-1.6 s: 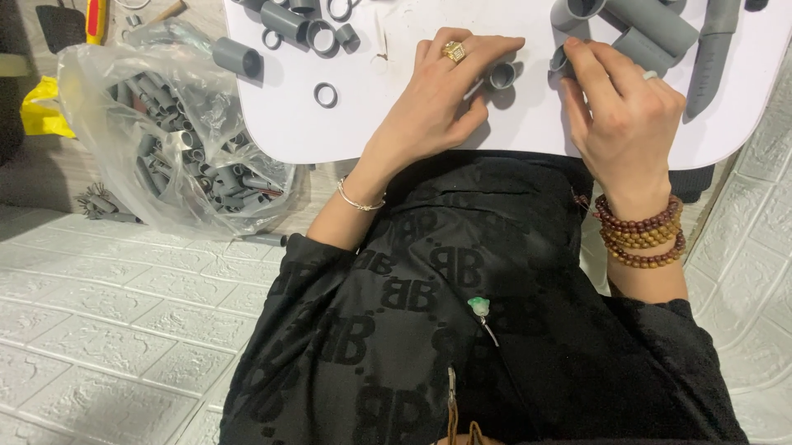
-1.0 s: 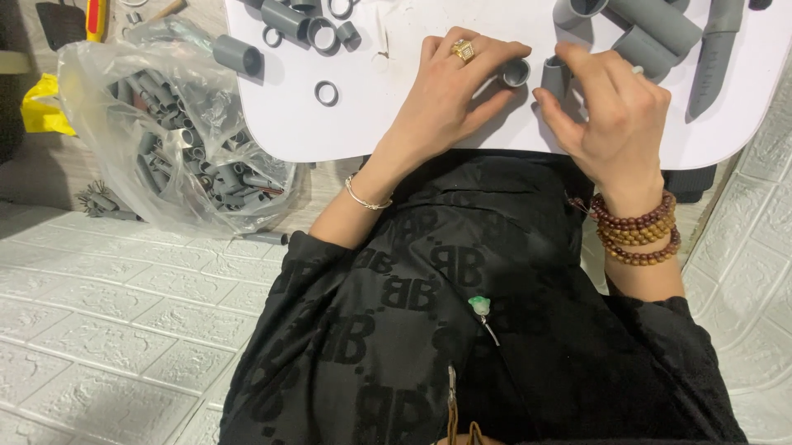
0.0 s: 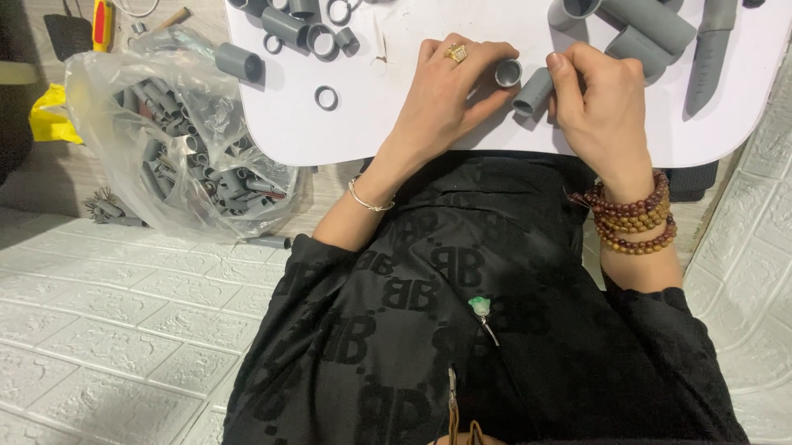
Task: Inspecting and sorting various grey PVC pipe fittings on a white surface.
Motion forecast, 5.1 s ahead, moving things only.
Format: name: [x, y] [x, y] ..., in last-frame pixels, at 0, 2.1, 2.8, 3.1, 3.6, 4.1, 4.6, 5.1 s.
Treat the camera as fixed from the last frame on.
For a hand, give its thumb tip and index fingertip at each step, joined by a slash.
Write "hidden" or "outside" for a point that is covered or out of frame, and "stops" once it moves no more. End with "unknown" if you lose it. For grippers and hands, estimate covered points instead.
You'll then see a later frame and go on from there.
short grey PVC pipe piece: [505, 74] [485, 74] [484, 79] [472, 76] [456, 71] [463, 76] stops
short grey PVC pipe piece: [533, 93] [522, 32] [522, 32] [522, 32] [523, 34] [552, 66] [545, 68] [542, 71]
left hand: [515, 89]/[512, 59] [498, 87]/[496, 60] [494, 93]/[493, 67] [486, 92]/[483, 64] [474, 84]/[463, 55] [477, 85]/[471, 56] stops

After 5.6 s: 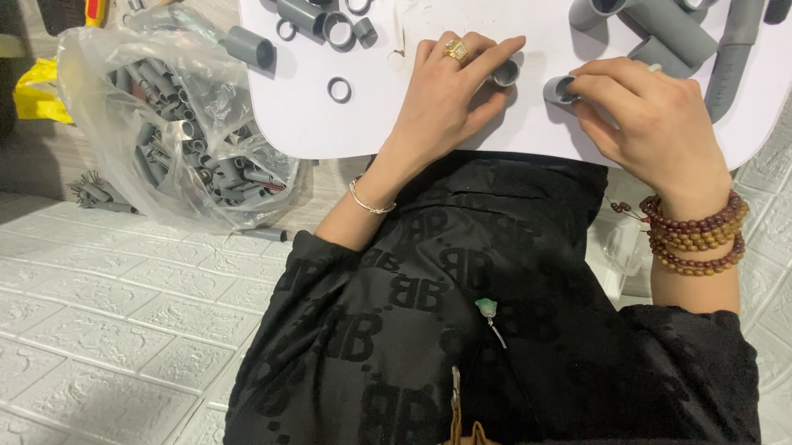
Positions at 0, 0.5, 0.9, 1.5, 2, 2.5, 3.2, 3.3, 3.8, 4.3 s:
short grey PVC pipe piece: [561, 90] [543, 96] [536, 81] [540, 62] [543, 54] [534, 59] [531, 29] [530, 29] [534, 25] [532, 32]
left hand: [507, 86]/[520, 41] [512, 88]/[517, 57] [501, 79]/[511, 46] [506, 89]/[501, 64] [513, 93]/[509, 56] [515, 96]/[507, 70] [512, 90]/[517, 35] [511, 89]/[517, 31] [509, 88]/[512, 30] [508, 89]/[504, 64]
right hand: [580, 99]/[579, 82] [566, 89]/[570, 95] [559, 68]/[556, 88] [567, 62]/[554, 83] [552, 75]/[552, 80] [556, 74]/[548, 84] [579, 74]/[530, 36] [586, 74]/[532, 33] [573, 74]/[567, 54] [545, 44]/[544, 30]

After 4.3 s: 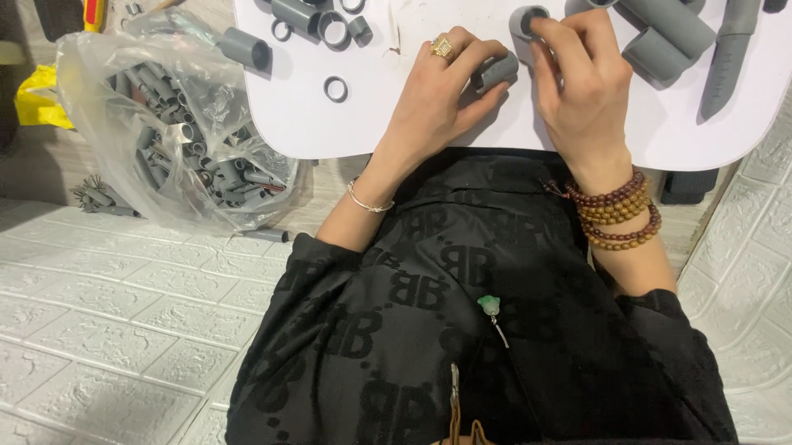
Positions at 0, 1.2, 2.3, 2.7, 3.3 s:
short grey PVC pipe piece: [528, 23] [533, 30] [533, 28] [530, 32] [534, 44]
left hand: [505, 82]/[500, 56] [503, 78]/[500, 51] [499, 80]/[493, 55] [493, 79]/[492, 47] [485, 84]/[488, 55]
right hand: [542, 35]/[540, 20] [534, 44]/[536, 39] [535, 47]/outside [530, 45]/[537, 10] [525, 51]/[541, 31]

